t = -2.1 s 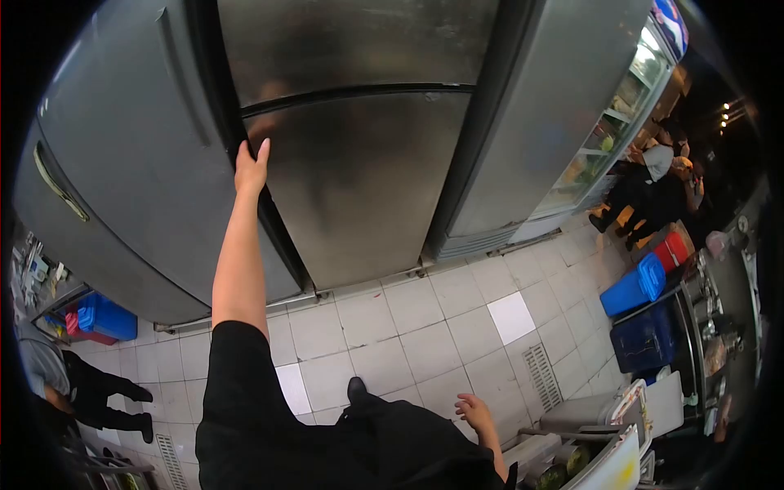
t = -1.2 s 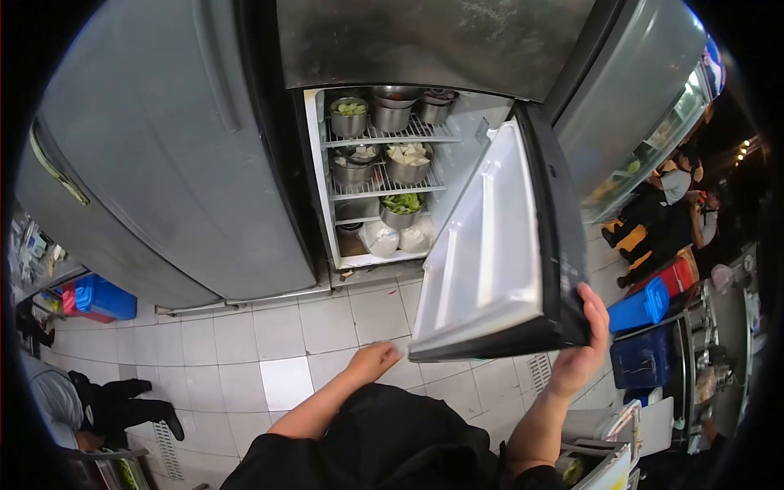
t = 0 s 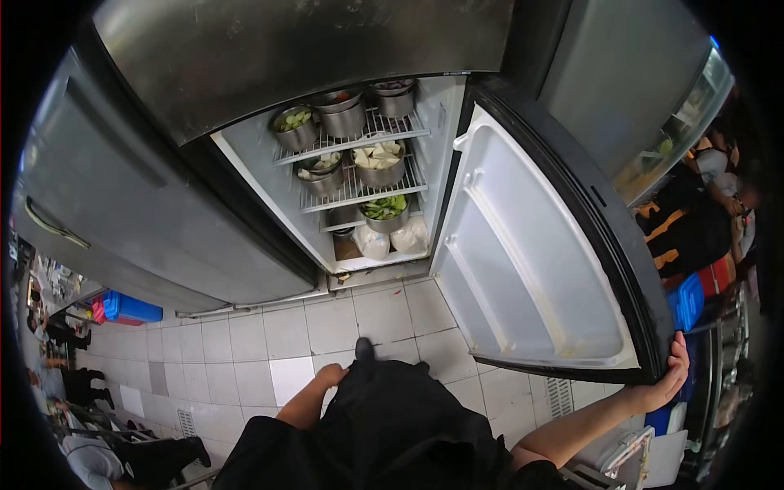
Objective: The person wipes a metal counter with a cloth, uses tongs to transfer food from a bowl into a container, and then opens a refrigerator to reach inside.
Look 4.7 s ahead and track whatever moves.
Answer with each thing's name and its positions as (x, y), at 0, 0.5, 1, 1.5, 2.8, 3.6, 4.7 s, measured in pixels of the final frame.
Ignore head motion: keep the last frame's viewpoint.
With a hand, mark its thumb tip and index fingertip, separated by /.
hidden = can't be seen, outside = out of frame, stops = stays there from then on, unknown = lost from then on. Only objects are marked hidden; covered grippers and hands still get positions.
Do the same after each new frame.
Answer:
stainless steel lower refrigerator door: (545, 245) (553, 246) (540, 248) (538, 245) (535, 243) (531, 225) (521, 158)
left hand: (349, 367)/(339, 380) (360, 346)/(350, 349) (354, 353)/(344, 356) (356, 355)/(347, 357) (358, 356)/(348, 360) (361, 325)/(350, 333) (386, 203)/(386, 209)
right hand: (680, 365)/(671, 357) (678, 370)/(668, 361) (676, 374)/(668, 362) (676, 373)/(669, 362) (676, 372)/(670, 360) (678, 374)/(672, 362) (675, 402)/(665, 391)

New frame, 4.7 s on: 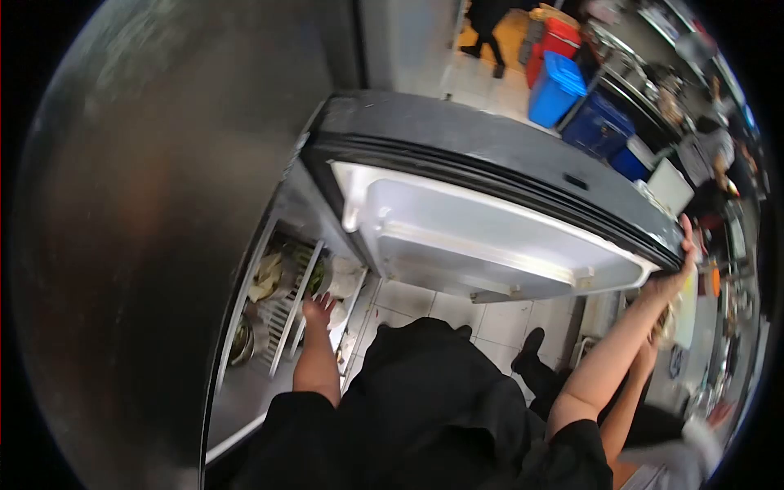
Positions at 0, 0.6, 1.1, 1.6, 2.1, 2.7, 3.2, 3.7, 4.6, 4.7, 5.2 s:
stainless steel lower refrigerator door: (490, 220) (651, 311) (518, 369) (473, 417) stops
left hand: (306, 289)/(308, 289) (411, 349)/(404, 348) (482, 409)/(477, 399) (442, 399)/(437, 389) (415, 390)/(410, 380) (440, 371)/(436, 363) (487, 484)/(477, 488) (424, 365)/(419, 360) (422, 360)/(414, 351) (416, 354)/(411, 346) (445, 401)/(441, 392)
right hand: (696, 247)/(683, 243) (695, 298)/(682, 290) (580, 396)/(580, 381) (493, 469)/(486, 474) (510, 448)/(509, 444) (434, 471)/(430, 469) (445, 468)/(442, 465) (447, 470)/(443, 467) (445, 460)/(443, 459) (440, 468)/(438, 467) (431, 482)/(429, 481)

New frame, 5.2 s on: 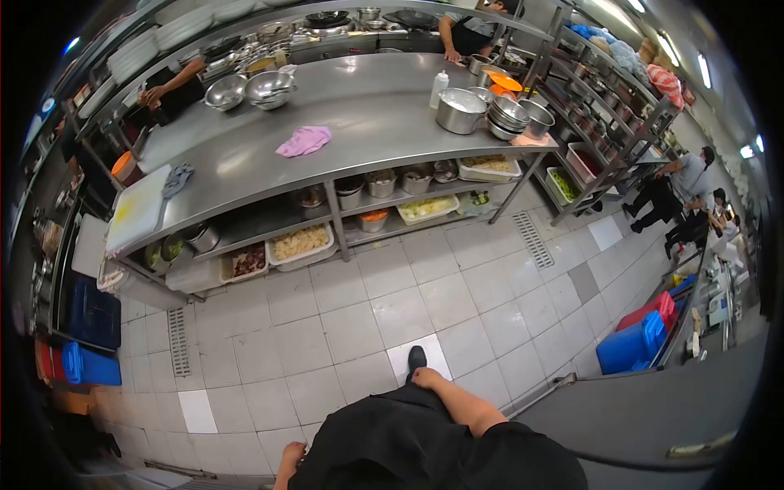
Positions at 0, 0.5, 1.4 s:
left hand: (307, 442)/(305, 445) (349, 393)/(349, 398) (368, 371)/(367, 375)
right hand: (411, 377)/(414, 375) (463, 308)/(464, 310) (426, 181)/(426, 184)

